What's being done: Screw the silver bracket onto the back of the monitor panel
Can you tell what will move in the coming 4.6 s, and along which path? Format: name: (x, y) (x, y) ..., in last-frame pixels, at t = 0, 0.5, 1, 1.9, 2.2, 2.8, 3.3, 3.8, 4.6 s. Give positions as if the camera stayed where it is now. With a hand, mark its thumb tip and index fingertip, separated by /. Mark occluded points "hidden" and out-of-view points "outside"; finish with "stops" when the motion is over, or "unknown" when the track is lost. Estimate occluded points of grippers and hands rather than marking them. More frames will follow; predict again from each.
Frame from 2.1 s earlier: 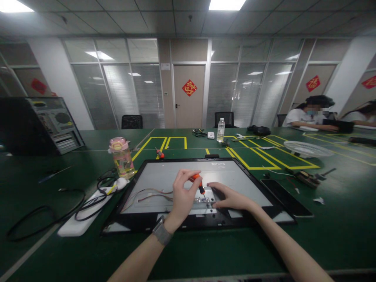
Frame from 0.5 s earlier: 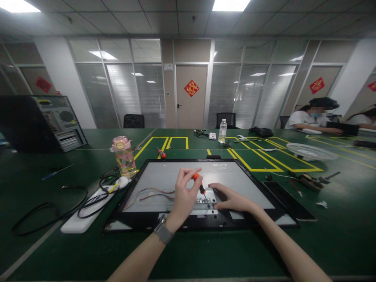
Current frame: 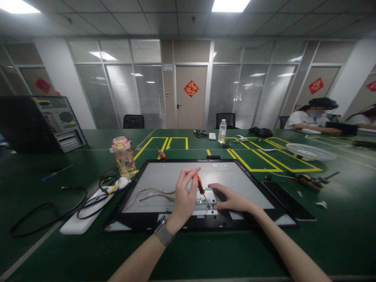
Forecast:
orange and black screwdriver: (200, 187) (201, 188) (204, 189) (208, 190) (205, 189) (203, 187) (204, 190) (202, 187) (205, 190)
left hand: (196, 177)/(201, 170) (201, 178)/(201, 173) (203, 180)/(206, 175) (205, 184)/(214, 176) (203, 180)/(206, 174) (201, 178)/(206, 172) (204, 181)/(208, 176) (199, 177)/(205, 172) (200, 183)/(206, 176)

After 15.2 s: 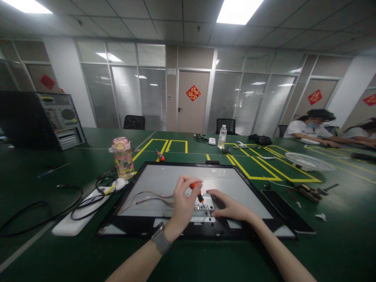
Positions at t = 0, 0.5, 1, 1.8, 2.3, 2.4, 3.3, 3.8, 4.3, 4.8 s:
left hand: (200, 184)/(202, 182) (198, 182)/(202, 178) (194, 181)/(198, 175) (197, 183)/(201, 178) (193, 181)/(198, 175) (193, 182)/(199, 176) (195, 178)/(202, 175) (193, 177)/(200, 175) (196, 178)/(199, 176) (198, 182)/(201, 177)

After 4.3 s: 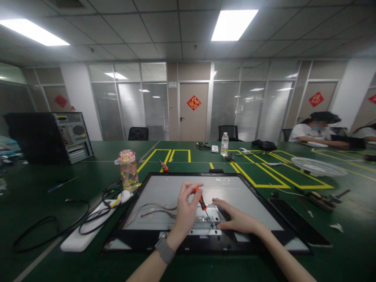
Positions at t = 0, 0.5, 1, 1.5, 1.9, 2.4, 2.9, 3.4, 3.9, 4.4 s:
left hand: (199, 188)/(202, 185) (201, 192)/(204, 187) (199, 190)/(203, 186) (201, 191)/(204, 186) (202, 192)/(204, 189) (204, 195)/(206, 191) (197, 189)/(203, 186) (199, 190)/(204, 187) (203, 193)/(207, 189) (199, 190)/(205, 187)

